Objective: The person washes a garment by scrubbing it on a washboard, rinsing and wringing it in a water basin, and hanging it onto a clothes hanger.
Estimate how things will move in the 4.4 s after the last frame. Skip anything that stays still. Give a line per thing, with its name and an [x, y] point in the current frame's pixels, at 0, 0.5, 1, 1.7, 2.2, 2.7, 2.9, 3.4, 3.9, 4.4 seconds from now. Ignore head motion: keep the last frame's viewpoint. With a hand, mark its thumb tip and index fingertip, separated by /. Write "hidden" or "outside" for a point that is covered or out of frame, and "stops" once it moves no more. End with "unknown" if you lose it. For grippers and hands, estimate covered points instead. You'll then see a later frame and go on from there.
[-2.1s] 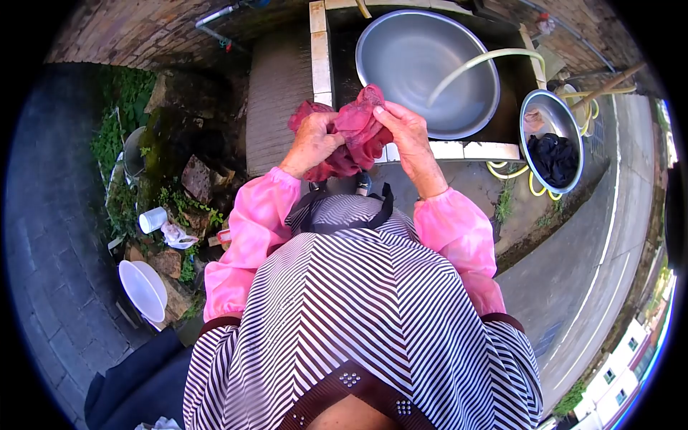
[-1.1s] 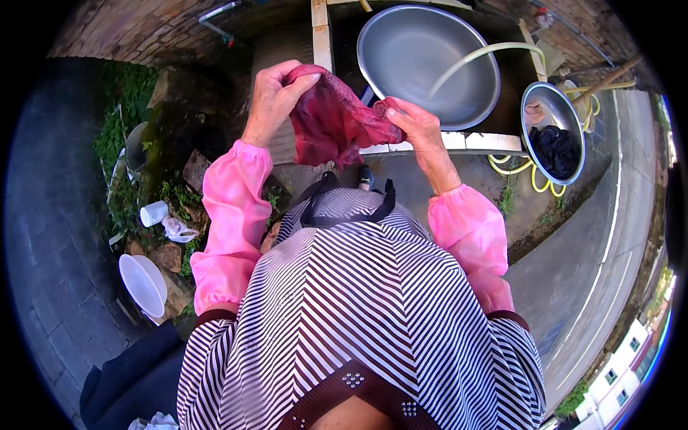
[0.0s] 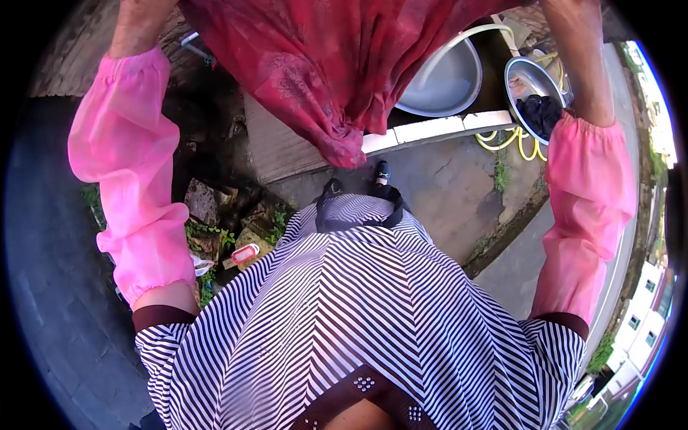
dark red garment: hidden hidden outside [405, 52] [418, 37] [458, 1] [430, 43] [417, 57] [429, 50] [437, 42]

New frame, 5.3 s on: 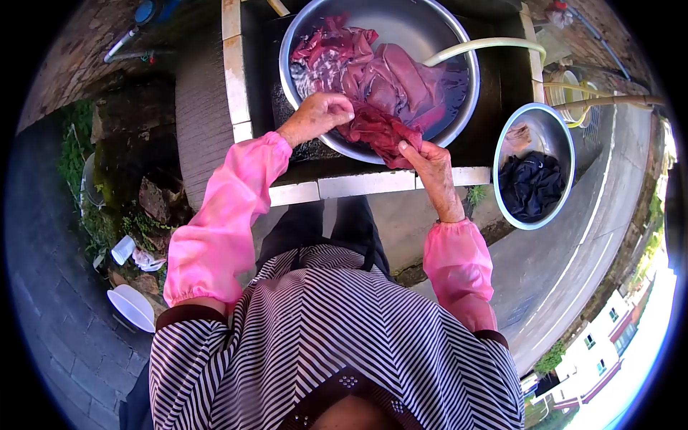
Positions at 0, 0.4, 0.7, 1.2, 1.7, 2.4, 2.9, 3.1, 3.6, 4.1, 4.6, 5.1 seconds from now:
dark red garment: [378, 95] [380, 97] [382, 103] [391, 114] [383, 113] [382, 103] [357, 96] [357, 93] [520, 7] outside [387, 65] [380, 64]
left hand: [353, 119]/[352, 117] [370, 155]/[379, 142] [361, 154]/[370, 149] [368, 166]/[374, 159] [383, 214]/[394, 209] [395, 198]/[409, 183] [327, 181]/[327, 179] [327, 184]/[326, 183] [328, 189]/[325, 187] [335, 193]/[329, 191] [341, 176]/[337, 176] [360, 152]/[357, 155]
right hand: [401, 145]/[396, 142] [377, 182]/[387, 184] [377, 196]/[388, 198] [393, 187]/[387, 183] [411, 188]/[399, 179] [421, 123]/[420, 119] [381, 113]/[385, 109] [416, 101]/[412, 98] unknown

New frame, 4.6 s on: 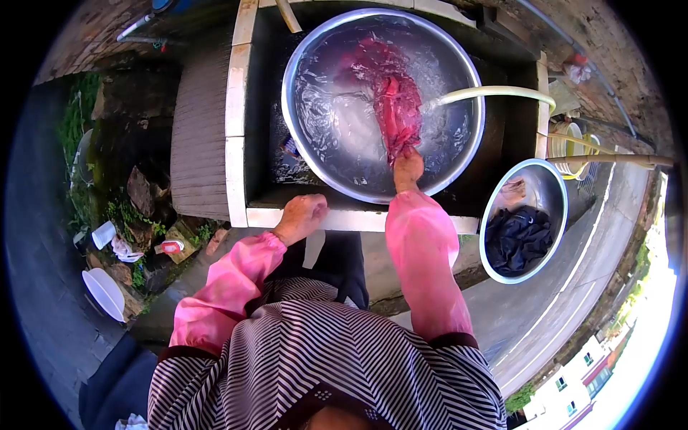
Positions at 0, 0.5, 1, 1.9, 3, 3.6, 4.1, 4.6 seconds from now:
dark red garment: [393, 99] [386, 100] [385, 192] [333, 169] [373, 68] [353, 80] [376, 172] [364, 204]
left hand: [326, 210]/[322, 209] [349, 190]/[346, 191] [350, 111]/[387, 120] [323, 172]/[345, 175] [374, 103]/[377, 96] [355, 142]/[347, 134] [368, 157]/[382, 154] [344, 243]/[391, 225]
right hand: [395, 151]/[398, 149] [406, 158]/[411, 149] [426, 323]/[437, 295] [413, 110]/[426, 98] [413, 257]/[413, 249] [414, 260]/[412, 254] [402, 220]/[381, 211] [403, 166]/[355, 143]

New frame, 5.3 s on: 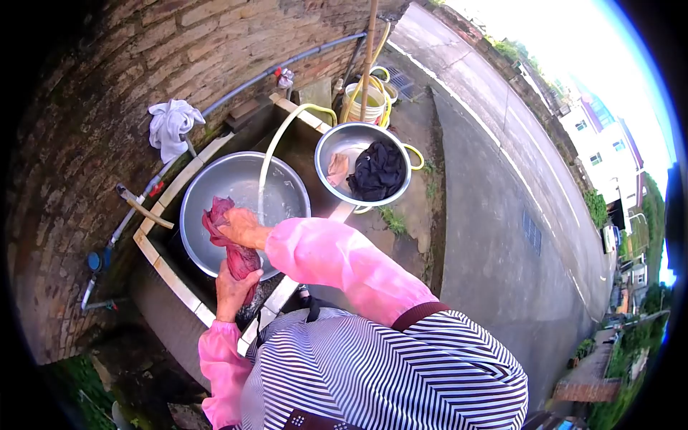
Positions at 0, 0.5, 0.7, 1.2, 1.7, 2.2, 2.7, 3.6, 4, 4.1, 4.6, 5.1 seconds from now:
dark red garment: [231, 239] [229, 277] [222, 276] [226, 251] [218, 258] [207, 263] [206, 258] [173, 281] [208, 262] [209, 253] [211, 218] [211, 227]
left hand: [259, 273]/[236, 256] [238, 273]/[235, 265] [207, 264]/[222, 263] [192, 248]/[228, 249] [199, 269]/[217, 265] [230, 278]/[205, 267] [232, 272]/[218, 267] [211, 268]/[230, 256] [161, 257]/[165, 259] [191, 251]/[188, 258] [246, 254]/[246, 245] [212, 252]/[242, 250]
right hand: [220, 229]/[227, 224] [208, 257]/[219, 249] [203, 235]/[215, 238] [237, 238]/[228, 231] [217, 201]/[208, 208] [191, 232]/[191, 236] [191, 257]/[195, 238] [171, 292]/[151, 249] [214, 222]/[215, 222] [202, 217]/[204, 221] [189, 193]/[206, 188] [172, 205]/[177, 197]

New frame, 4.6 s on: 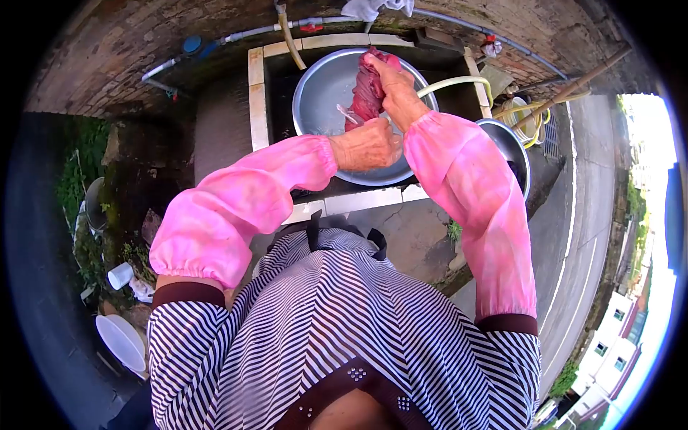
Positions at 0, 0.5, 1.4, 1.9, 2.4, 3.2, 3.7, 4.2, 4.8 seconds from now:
dark red garment: [369, 95] [374, 105] [385, 142] [351, 144] [335, 132] [363, 158] [304, 182] [283, 171] [327, 152]
left hand: [375, 154]/[382, 147] [345, 124]/[368, 146] [336, 103]/[351, 105] [368, 174]/[369, 155] [358, 206]/[364, 196] [335, 190]/[337, 180] [315, 127]/[332, 143] [293, 126]/[304, 135] [281, 135]/[292, 134]
right hand: [367, 57]/[379, 67] [369, 52]/[376, 52] [437, 121]/[429, 115] [365, 107]/[359, 106] [317, 104]/[322, 105] [359, 123]/[373, 108] [263, 228]/[240, 211] [265, 196]/[259, 161] [369, 114]/[361, 115]

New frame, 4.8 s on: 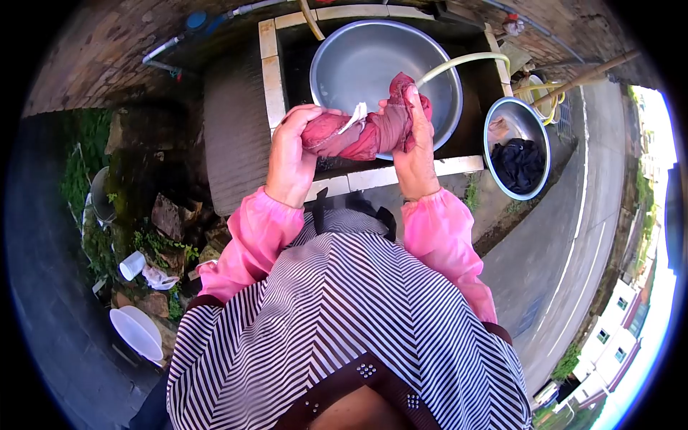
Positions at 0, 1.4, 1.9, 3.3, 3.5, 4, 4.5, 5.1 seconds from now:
dark red garment: [365, 129] [381, 157] [330, 278] [261, 385] [259, 385] [259, 388] [263, 382] [263, 411]
left hand: [313, 110]/[326, 108] [309, 210]/[305, 211] [330, 293]/[311, 273] [269, 386]/[259, 379] [268, 384]/[259, 380] [245, 397]/[240, 394] [247, 397]/[241, 394] outside
right hand: [412, 90]/[401, 90] [413, 107]/[399, 103] [333, 250]/[321, 240] [254, 386]/[245, 384] [253, 386]/[245, 384] [246, 382]/[240, 376] [253, 372]/[251, 369] [258, 384]/[250, 375]

